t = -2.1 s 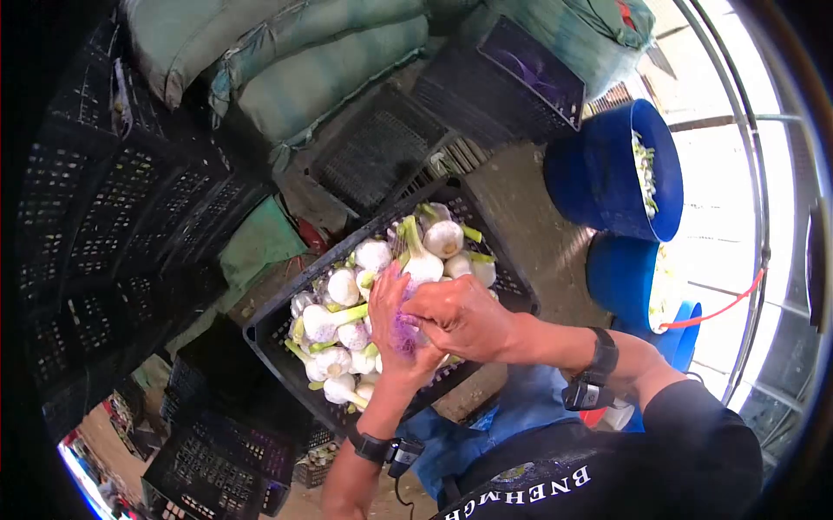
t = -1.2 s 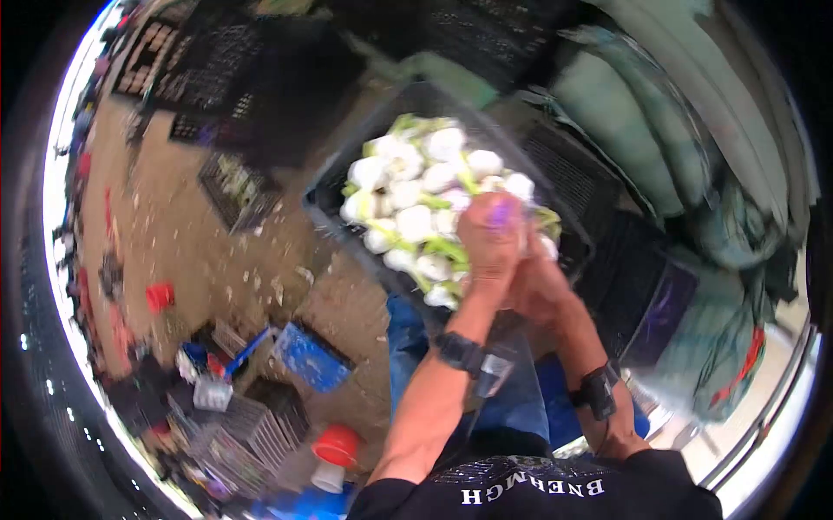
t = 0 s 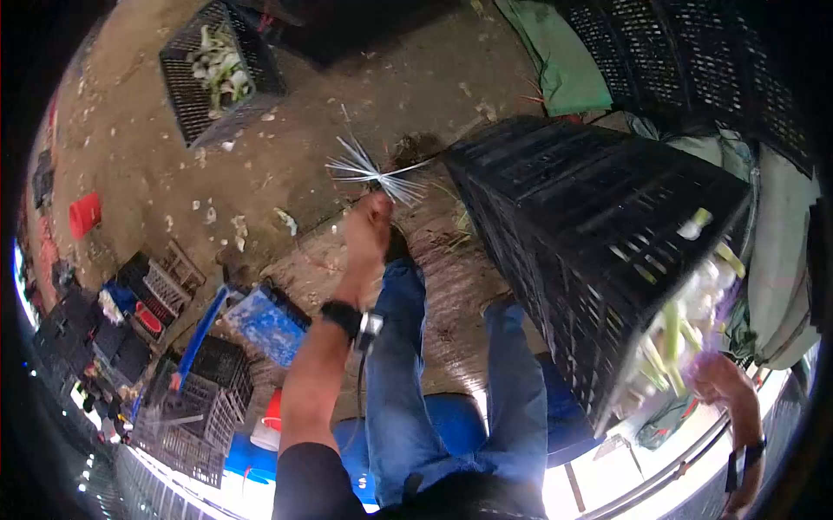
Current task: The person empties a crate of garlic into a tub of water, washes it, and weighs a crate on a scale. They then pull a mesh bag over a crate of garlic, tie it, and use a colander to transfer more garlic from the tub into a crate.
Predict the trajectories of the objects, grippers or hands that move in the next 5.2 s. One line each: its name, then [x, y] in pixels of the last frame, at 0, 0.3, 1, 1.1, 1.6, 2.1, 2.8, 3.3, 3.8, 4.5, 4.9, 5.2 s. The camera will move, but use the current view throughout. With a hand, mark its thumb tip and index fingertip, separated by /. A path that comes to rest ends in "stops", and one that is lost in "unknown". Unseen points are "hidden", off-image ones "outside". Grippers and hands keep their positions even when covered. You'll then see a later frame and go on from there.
purple mesh bag: [709, 341] [710, 341] [711, 341] [708, 346] [705, 361] [702, 358] [724, 367] [711, 367] hidden hidden hidden [705, 382]
white tie strip: hidden [399, 169] [367, 155] [363, 155] [353, 260] [532, 342] [727, 365] [709, 387] [708, 376] [707, 366] [713, 355] [727, 381]
left hand: [385, 206]/[382, 204] [399, 171]/[398, 157] [379, 162]/[383, 166] [373, 163]/[377, 167] [345, 266]/[353, 268] [532, 372]/[527, 362] [722, 378]/[719, 368] [703, 402]/[690, 403] [706, 408]/[692, 393] [716, 360]/[718, 348] [712, 359]/[713, 350] [746, 357]/[742, 366]
right hand: [694, 371]/[702, 379] [691, 378]/[698, 385] [690, 373]/[698, 378] [694, 367]/[698, 379] [697, 385]/[703, 392] [702, 384]/[700, 384] [708, 393]/[715, 381] [705, 389]/[698, 379] [705, 413]/[701, 408] [673, 380]/[676, 369] [689, 386]/[684, 380] [706, 385]/[692, 393]

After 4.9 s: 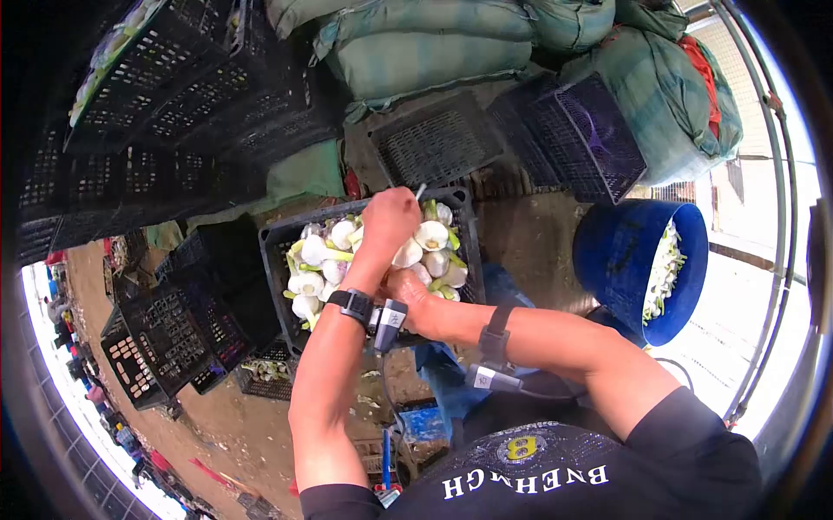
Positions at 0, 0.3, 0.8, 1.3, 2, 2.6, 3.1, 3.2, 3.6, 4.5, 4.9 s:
purple mesh bag: hidden [375, 274] [382, 288] [374, 275] [357, 280] [354, 282] [349, 283] [348, 282] [366, 274] [381, 270] [372, 281]
white tie strip: [415, 199] [335, 290] [370, 305] [343, 291] [336, 293] [336, 282] [328, 287] [328, 283] [350, 265] [356, 265] [358, 264]
left hand: [413, 207]/[409, 200] [314, 276]/[318, 283] [372, 308]/[379, 317] [334, 294]/[340, 304] [329, 297]/[330, 310] [314, 288]/[331, 288] [277, 242]/[310, 243] [278, 241]/[304, 234] [353, 273]/[359, 260] [364, 265]/[362, 250] [356, 269]/[362, 265]
right hand: [372, 294]/[372, 294] [375, 276]/[386, 285] [373, 277]/[376, 291] [374, 275]/[386, 267] [370, 280]/[366, 278] [356, 272]/[363, 275] [350, 286]/[369, 279] [345, 283]/[371, 282] [350, 271]/[367, 274] [361, 258]/[366, 255] [364, 261]/[364, 258]

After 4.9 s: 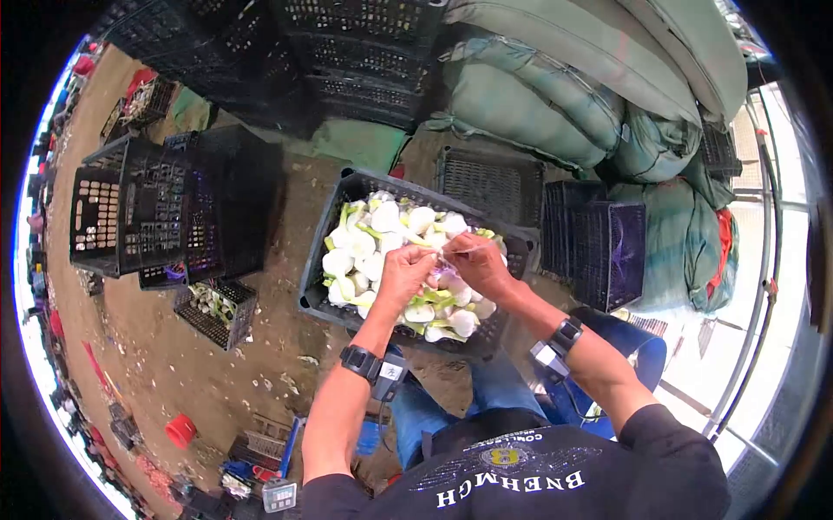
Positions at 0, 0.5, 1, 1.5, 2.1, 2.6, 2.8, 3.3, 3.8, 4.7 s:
purple mesh bag: [439, 276] [437, 275] [456, 285] stops
white tie strip: [442, 255] [439, 268] [450, 324] [450, 324] [450, 324] [450, 324] hidden hidden hidden hidden
black plastic crate: [609, 253] [609, 253] [609, 253] [602, 261] [577, 300] [520, 336] [526, 338] [507, 332] stops
pink plastic colander: hidden hidden hidden hidden hidden hidden [569, 447] [569, 447] [569, 447] [582, 471]
left hand: [435, 258]/[438, 257] [423, 255]/[423, 258] [366, 267]/[356, 248] [529, 341]/[516, 341] [558, 387]/[550, 386] [551, 385]/[541, 379] [565, 388]/[557, 384] [608, 421]/[607, 418] [626, 437]/[627, 432] [645, 373]/[642, 367]
right hand: [450, 255]/[453, 252] [460, 297]/[462, 295] [591, 333]/[579, 339] [618, 305]/[609, 305] [582, 364]/[578, 367] [532, 396]/[526, 399] [539, 406]/[529, 408] [578, 466]/[571, 469] [580, 463]/[573, 464] [591, 485]/[590, 484]

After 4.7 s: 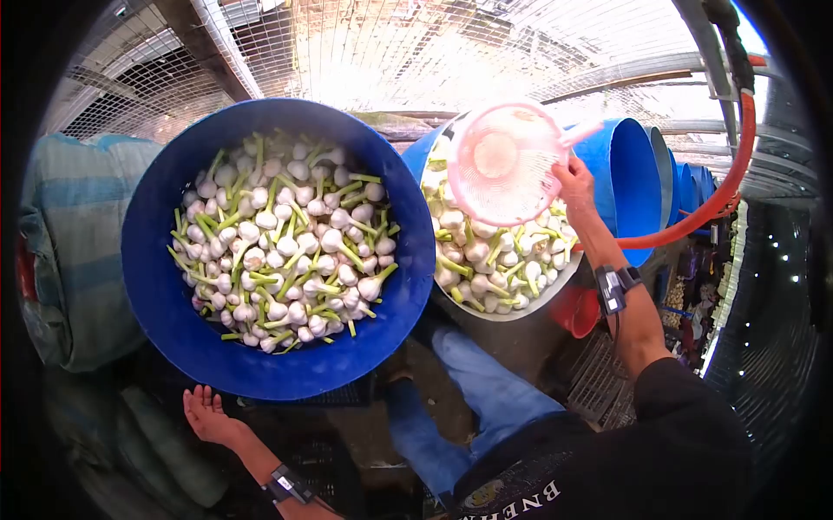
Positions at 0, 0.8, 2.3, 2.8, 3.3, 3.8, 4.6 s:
pink plastic colander: [508, 164] [347, 275] [263, 179] [284, 244] [287, 243] [302, 243] [305, 381]
left hand: [189, 393]/[188, 386] [317, 336]/[312, 326] [209, 368]/[202, 372] [233, 286]/[239, 310] [237, 265]/[238, 274] [223, 273]/[226, 269] [270, 433]/[273, 417]
right hand: [552, 165]/[550, 159] [400, 367]/[415, 350] [274, 188]/[261, 162] [305, 238]/[302, 226] [303, 247]/[301, 238] [333, 265]/[331, 262] [319, 419]/[304, 402]

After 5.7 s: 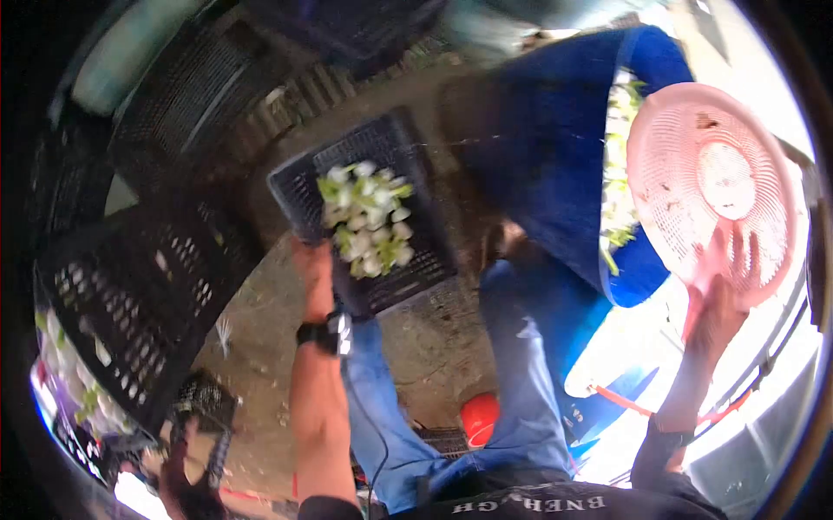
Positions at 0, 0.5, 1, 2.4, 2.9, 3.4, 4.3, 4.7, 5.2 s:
pink plastic colander: [713, 192] [611, 192] hidden [649, 180] [665, 240] [404, 182] [697, 190] [578, 162] [569, 176]
left hand: [326, 238]/[305, 228] [622, 155]/[589, 128] [618, 160]/[595, 130] [700, 215]/[671, 165] [650, 343]/[607, 302] [349, 336]/[350, 324] [617, 153]/[555, 127] [642, 130]/[607, 111] [640, 127]/[604, 112]
right hand: [717, 268]/[736, 240] [647, 202]/[642, 190] [595, 183]/[585, 178] [674, 203]/[657, 195] [673, 286]/[660, 263] [424, 217]/[446, 174] [709, 232]/[726, 205] [591, 181]/[588, 172] [572, 190]/[569, 187]

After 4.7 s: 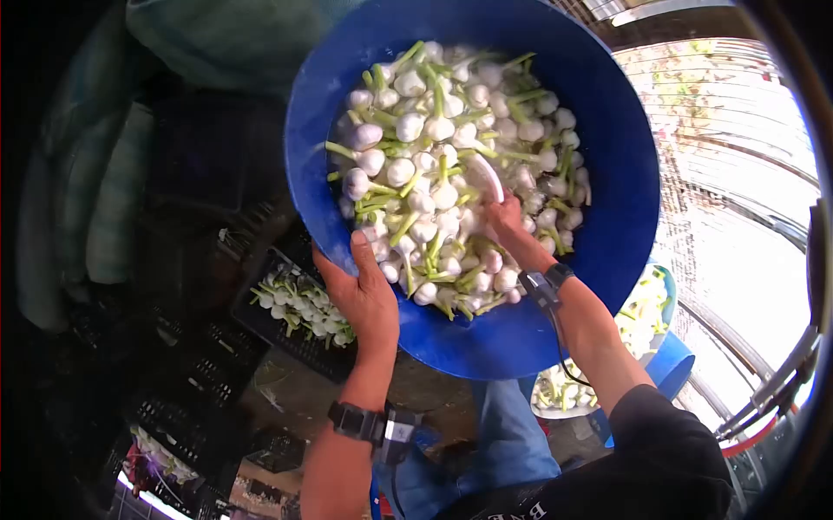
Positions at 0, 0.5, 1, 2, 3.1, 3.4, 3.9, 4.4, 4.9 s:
pink plastic colander: [471, 188] [466, 210] [478, 211] [313, 349] [534, 259] [492, 219] [482, 215] [529, 251] [344, 359]
left hand: [360, 234]/[332, 223] [354, 233]/[329, 227] [327, 255]/[312, 237] [258, 423]/[258, 407] [314, 267]/[304, 262] [311, 313]/[301, 305] [311, 396]/[310, 391] [312, 409]/[311, 401] [291, 410]/[294, 402]
right hand: [494, 205]/[493, 192] [473, 227]/[473, 221] [513, 242]/[507, 226] [334, 368]/[338, 338] [541, 355]/[565, 324] [535, 226]/[539, 195] [517, 235]/[514, 225] [572, 296]/[572, 288] [376, 382]/[370, 355]

